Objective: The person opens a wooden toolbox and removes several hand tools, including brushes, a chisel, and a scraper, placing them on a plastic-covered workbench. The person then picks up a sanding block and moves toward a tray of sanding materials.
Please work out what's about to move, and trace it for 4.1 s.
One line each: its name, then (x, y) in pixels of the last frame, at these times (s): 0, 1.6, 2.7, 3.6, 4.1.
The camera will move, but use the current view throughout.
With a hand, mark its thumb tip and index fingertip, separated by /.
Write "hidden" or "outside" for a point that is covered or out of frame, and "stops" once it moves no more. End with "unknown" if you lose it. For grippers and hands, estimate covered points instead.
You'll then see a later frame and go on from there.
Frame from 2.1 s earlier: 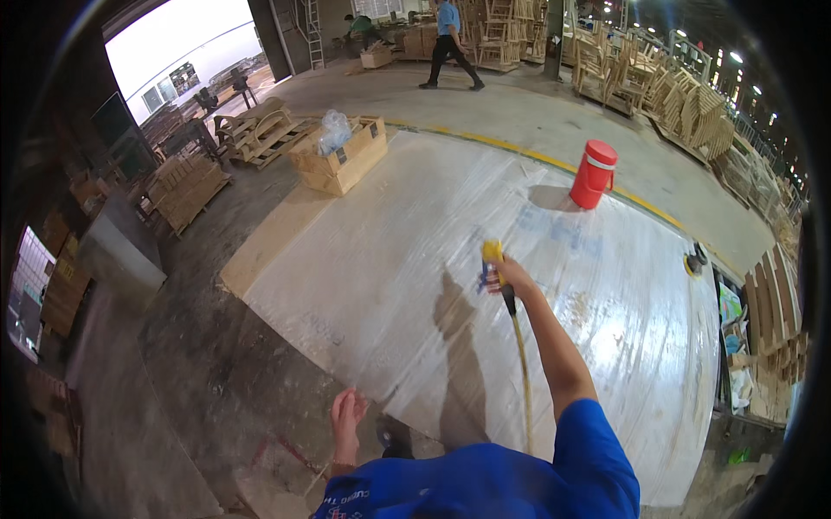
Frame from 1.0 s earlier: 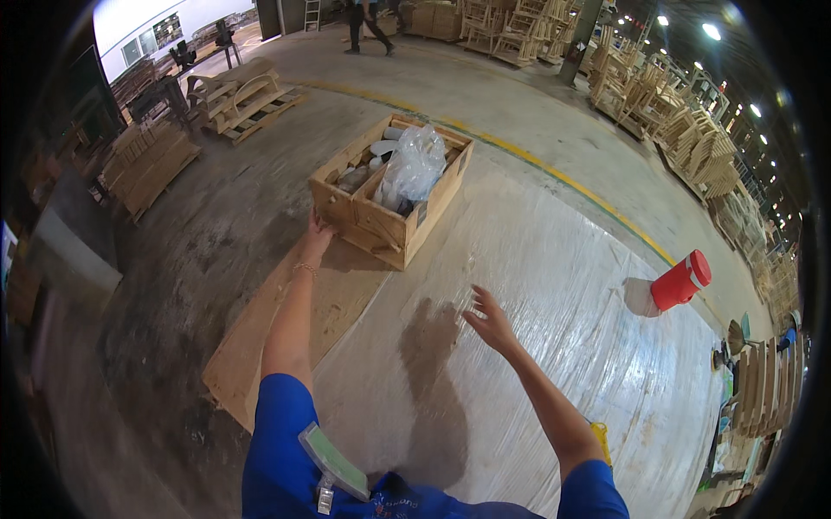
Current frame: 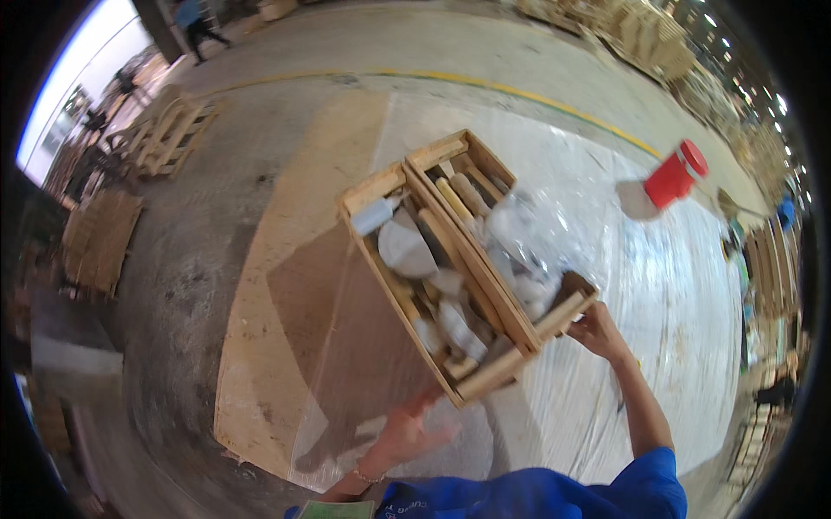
wooden folding toolbox: (465, 266) (587, 342) stops
clear plastic bag: (539, 244) (674, 383) (696, 385) stops
folded grey sanding discs: (405, 247) (546, 368) (515, 433) (511, 442) (475, 449)
small plastic glue bottle: (374, 215) (473, 427) stops
chisel with thick round handle: (470, 196) (572, 292) stops
left hand: (457, 428)/(443, 387) (535, 395)/(535, 378) (536, 424)/(539, 394) (512, 461)/(502, 413) (480, 457)/(465, 424)
right hand: (563, 326)/(562, 305) (678, 362)/(685, 353) (565, 442)/(562, 424) (540, 441)/(550, 433) (567, 377)/(560, 365)

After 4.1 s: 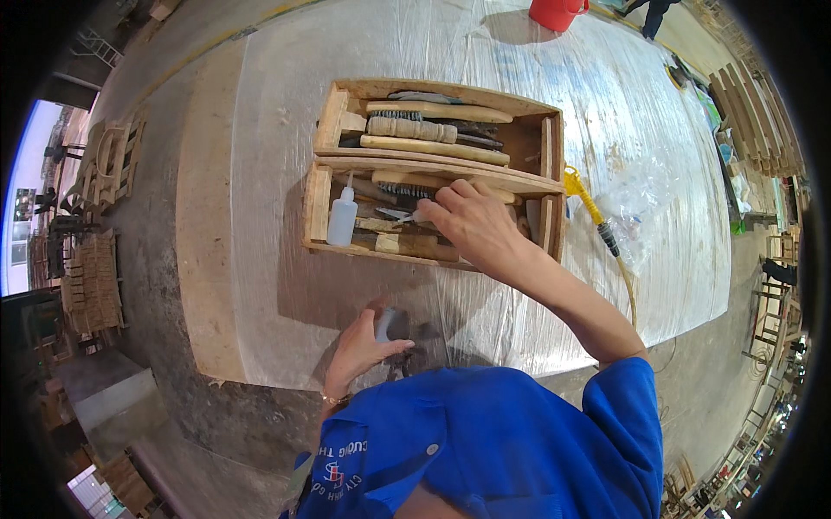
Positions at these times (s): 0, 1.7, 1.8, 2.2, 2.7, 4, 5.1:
wooden folding toolbox: (436, 175) (436, 219) (433, 219) (432, 222) (429, 227) stops
beige sandpaper scrap: hidden hidden hidden hidden (686, 346) hidden (657, 328)
white tapered plastic piece: (493, 310) (493, 310) (493, 310) (493, 310) (493, 310) (527, 229) (485, 235)
left hand: (399, 335)/(378, 302) (400, 339)/(411, 337) (399, 338)/(410, 335) (401, 337)/(413, 327) (398, 332)/(417, 321) (403, 340)/(414, 332) (400, 341)/(411, 329)
right hand: (448, 225)/(432, 213) (412, 223)/(404, 217) (400, 221)/(394, 216) (394, 201)/(393, 193) (688, 302)/(687, 288) (544, 234)/(531, 215) (480, 324)/(459, 300)

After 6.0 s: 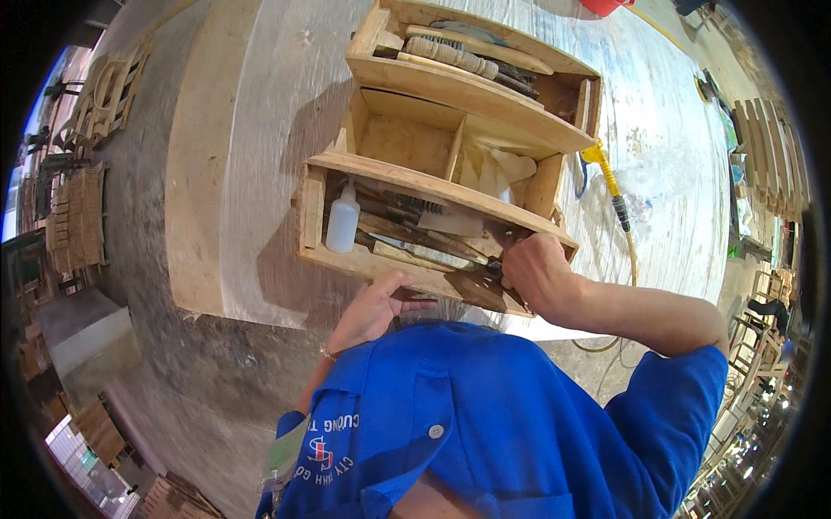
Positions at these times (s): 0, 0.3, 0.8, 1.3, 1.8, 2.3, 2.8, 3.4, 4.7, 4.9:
small plastic glue bottle: (343, 221) (343, 221) (343, 221) (344, 210) (498, 163) (512, 192) stops
white plastic scraper piece: (545, 232) (547, 219) (549, 198) hidden hidden hidden hidden hidden hidden hidden
bunch of chisels and scrapers: (422, 249) (422, 249) (422, 249) (422, 249) (422, 249) (409, 253) (445, 261) (465, 146) (530, 135) (541, 153)
right hand: (531, 273)/(527, 255) (519, 272)/(512, 245) (561, 202)/(544, 181) (366, 246)/(342, 229) (513, 185)/(491, 146) (455, 267)/(457, 254) (498, 278)/(494, 259) (496, 148)/(488, 152) (534, 136)/(514, 121) (539, 198)/(516, 196)

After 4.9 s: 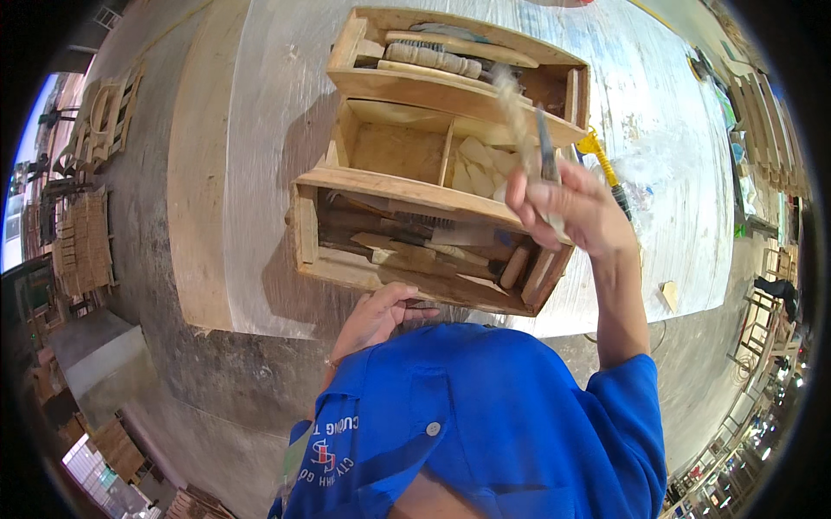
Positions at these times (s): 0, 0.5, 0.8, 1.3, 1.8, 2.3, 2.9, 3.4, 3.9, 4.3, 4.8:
bunch of chisels and scrapers: (532, 153) (386, 257) (390, 263) (446, 271) (511, 208) (535, 195) (619, 156) (637, 135) (582, 224) (453, 272) (608, 260)
right hand: (532, 199)/(509, 199) (415, 268)/(413, 244) (427, 278)/(431, 256) (487, 276)/(482, 258) (501, 233)/(498, 231) (534, 206)/(516, 210) (625, 169)/(574, 170) (641, 144)/(592, 131) (539, 262)/(528, 238) (486, 256)/(478, 224) (575, 289)/(573, 276)

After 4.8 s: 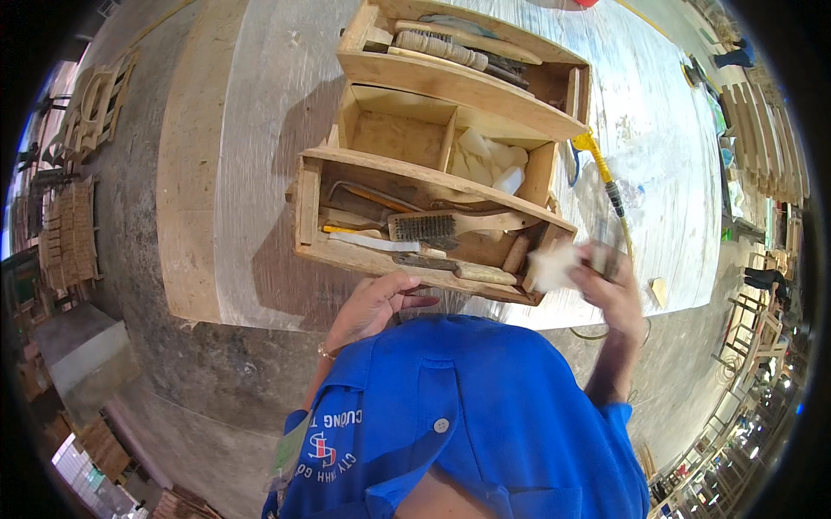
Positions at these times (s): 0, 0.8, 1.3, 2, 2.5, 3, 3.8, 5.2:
bunch of chisels and scrapers: (604, 247) (385, 259) (628, 208) (457, 246) (660, 197) (525, 213) (435, 236) hidden
long white strip: (374, 243) (367, 238) (555, 239) hidden hidden hidden hidden hidden
wooden wire brush: (457, 226) (457, 226) (457, 226) (455, 237) (648, 163) (503, 197) (414, 235) (442, 244)
left hand: (411, 275)/(426, 271) (406, 277)/(422, 261) (410, 278)/(424, 262) (407, 272)/(423, 260) (409, 285)/(420, 265) (405, 272)/(415, 257) (408, 278)/(423, 266) (410, 284)/(421, 279)
right hand: (573, 274)/(570, 262) (424, 253)/(420, 240) (590, 257)/(592, 238) (498, 259)/(486, 217) (617, 208)/(612, 182) (515, 244)/(520, 216) (447, 262)/(436, 240) (605, 183)/(601, 170)

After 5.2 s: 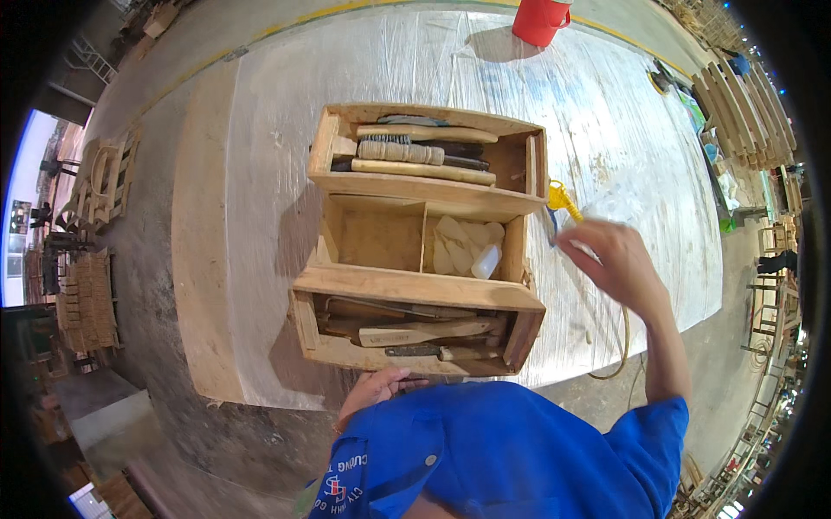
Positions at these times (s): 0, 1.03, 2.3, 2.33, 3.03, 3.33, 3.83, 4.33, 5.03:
folded blue-grey sandpaper: (413, 121) (613, 198) (565, 270) stops
chisel with thick round handle: (403, 153) (403, 153) (443, 86) (440, 99) (398, 144) (392, 148) (452, 79) (563, 105) (626, 204)
pair of wooden wire brushes: (423, 170) (423, 170) (423, 170) (423, 170) (379, 148) (380, 155) (425, 90) (536, 102) (600, 190)
left hand: (404, 370)/(415, 363) (384, 380)/(388, 367) (400, 371)/(407, 365) (400, 371)/(407, 365) (400, 368)/(407, 365) (398, 372)/(404, 369) (403, 366)/(408, 364) (374, 386)/(386, 371) (334, 152)/(341, 134)
right hand: (569, 252)/(565, 240) (635, 196)/(631, 189) (450, 131)/(448, 120) (455, 132)/(451, 123) (432, 154)/(428, 127) (430, 147)/(421, 131) (465, 123)/(455, 58) (545, 141)/(567, 74) (598, 225)/(635, 169)

